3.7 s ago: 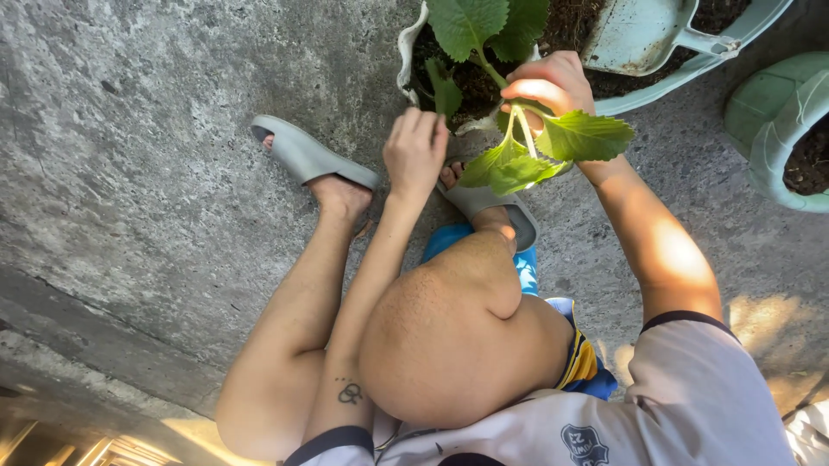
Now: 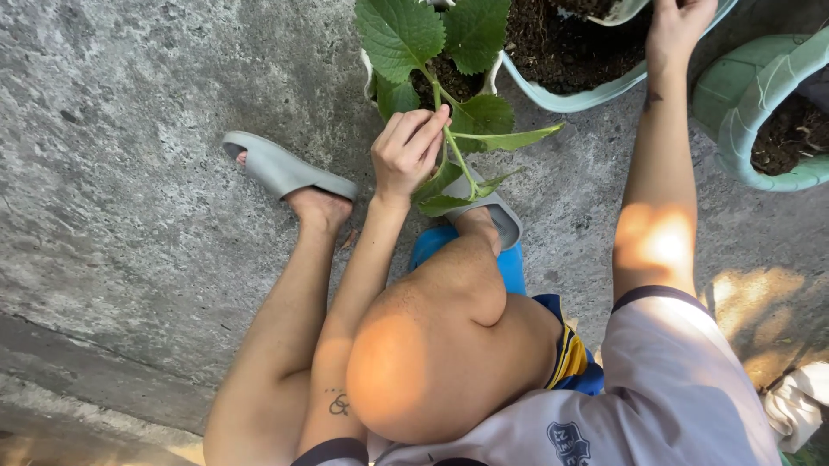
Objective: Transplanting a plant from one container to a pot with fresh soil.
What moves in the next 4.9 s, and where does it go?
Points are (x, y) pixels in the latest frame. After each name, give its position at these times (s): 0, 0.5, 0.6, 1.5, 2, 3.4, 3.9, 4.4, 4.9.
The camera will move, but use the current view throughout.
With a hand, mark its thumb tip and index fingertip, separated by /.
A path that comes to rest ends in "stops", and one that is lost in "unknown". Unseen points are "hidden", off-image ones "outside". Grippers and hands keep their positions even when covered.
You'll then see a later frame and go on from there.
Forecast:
white wavy-rimmed pot with leafy plant: (434, 67) (435, 73) (434, 72) (428, 80) (428, 79) (432, 78) (426, 84) (428, 75) (427, 76)
pale blue plastic scoop: (611, 9) (613, 15) (613, 14) (480, 45) (443, 14) hidden hidden hidden (565, 15)
right hand: outside (677, 2)/(673, 9) (677, 3)/(674, 8) (522, 23)/(523, 15) (491, 28)/(489, 28) unknown

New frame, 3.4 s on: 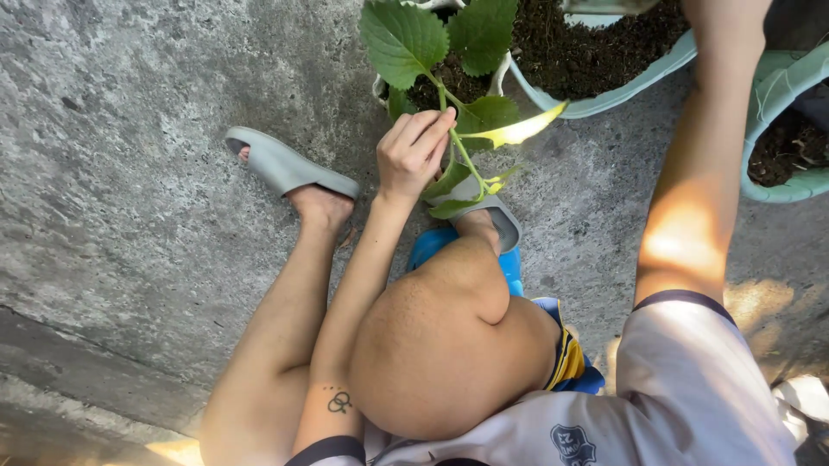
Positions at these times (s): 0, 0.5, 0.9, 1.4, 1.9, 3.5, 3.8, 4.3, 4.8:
pale blue plastic scoop: hidden hidden hidden (576, 16) (480, 37) hidden (634, 1) stops
left hand: (444, 124)/(449, 107) (441, 128)/(446, 108) (442, 126)/(448, 109) (443, 127)/(447, 111) (443, 127)/(446, 112) (426, 113)/(426, 93) (369, 110)/(355, 95) (373, 103)/(376, 100) (381, 89)/(377, 86)

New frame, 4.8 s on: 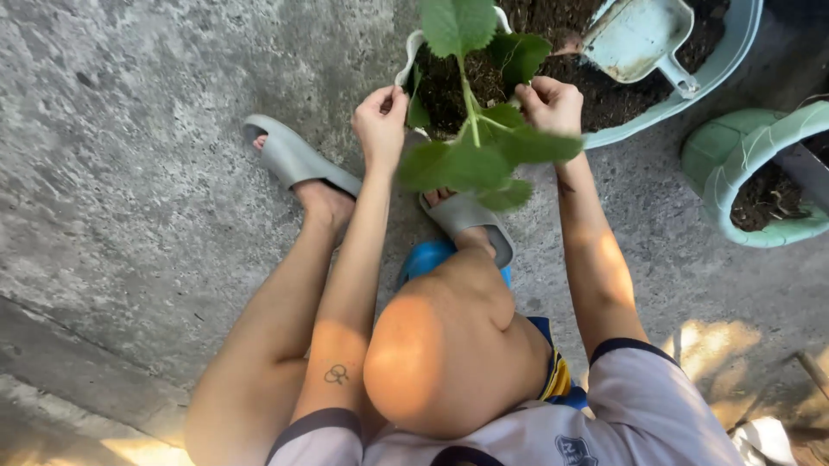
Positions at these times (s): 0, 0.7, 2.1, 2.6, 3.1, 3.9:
pale blue plastic scoop: (640, 36) (640, 36) (674, 44) hidden hidden (583, 46)
left hand: (399, 99)/(394, 96) (397, 95)/(394, 94) (412, 118)/(419, 108) (404, 121)/(412, 111) (407, 122)/(415, 112) (421, 126)/(430, 118)
right hand: (520, 88)/(520, 98) (517, 90)/(514, 93) (736, 35)/(739, 27) unknown

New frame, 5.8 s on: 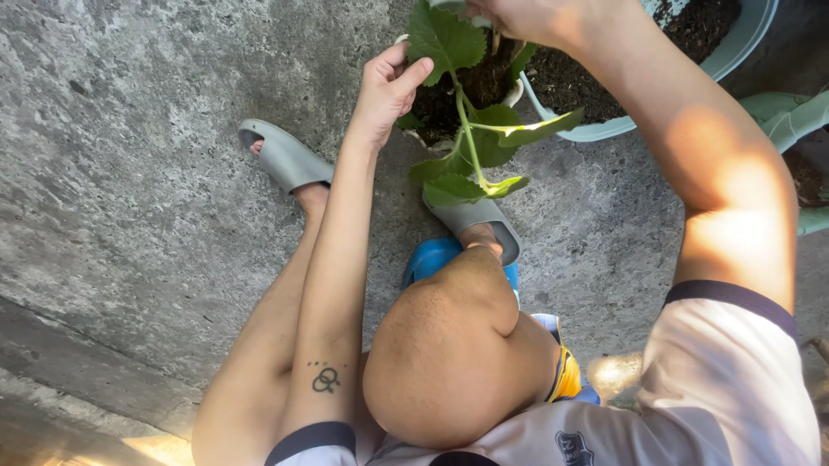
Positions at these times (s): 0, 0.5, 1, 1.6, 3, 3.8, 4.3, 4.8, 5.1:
white wavy-rimmed pot with leafy plant: (460, 83) (459, 82) (452, 81) (459, 85) (473, 90) (464, 58) outside outside outside
pale blue plastic scoop: hidden (488, 44) (581, 28) (682, 11) stops
left hand: (429, 60)/(434, 53) (426, 60)/(432, 50) (389, 65)/(389, 50) (394, 105)/(396, 98) (405, 80)/(400, 69) (389, 56)/(387, 50) unknown

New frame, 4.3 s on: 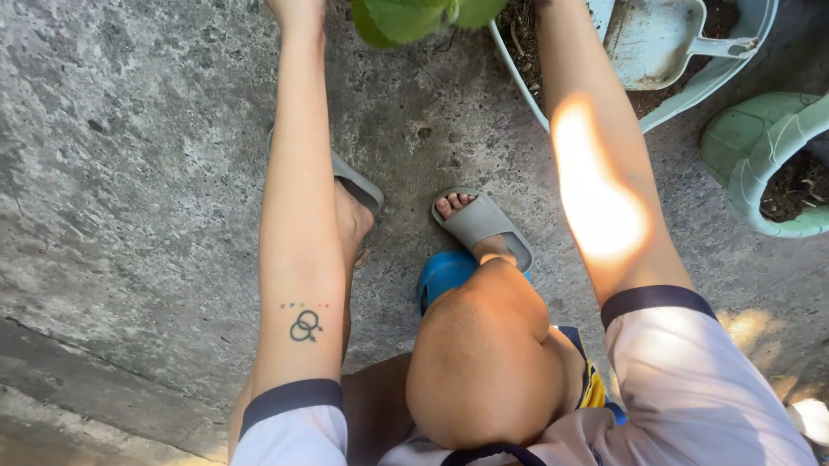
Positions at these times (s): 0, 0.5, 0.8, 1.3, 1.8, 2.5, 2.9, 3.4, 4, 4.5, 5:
white wavy-rimmed pot with leafy plant: (584, 28) outside outside stops
round mint green pot with soil: (780, 164) (780, 164) (780, 164) (780, 164) (780, 164) (780, 164) outside outside outside outside outside

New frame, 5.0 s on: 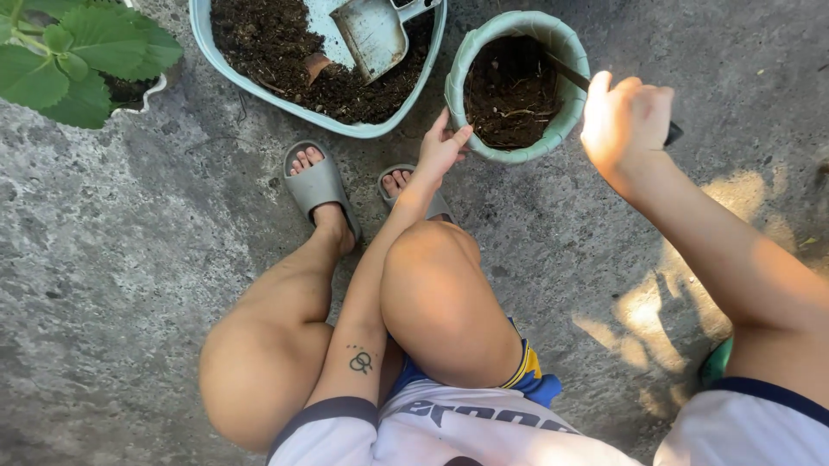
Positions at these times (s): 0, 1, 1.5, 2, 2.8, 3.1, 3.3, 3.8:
broad knife with wooden handle: (583, 83) (596, 136) (606, 138) (562, 160) (527, 143) (543, 180) stops
round mint green pot with soil: (517, 87) (510, 96) (514, 98) (511, 103) (472, 112) stops
left hand: (468, 127)/(450, 102) (469, 129)/(450, 102) (469, 129)/(450, 102) (463, 129)/(446, 104) (339, 80)/(323, 58) (310, 96)/(306, 89) (319, 96)/(319, 83) (268, 74)/(264, 76)
right hand: (606, 115)/(619, 94) (619, 138)/(630, 133) (650, 126)/(649, 118) (576, 163)/(579, 157) (534, 139)/(546, 132) (446, 164)/(449, 139) (406, 166)/(406, 143) (357, 173)/(356, 157)

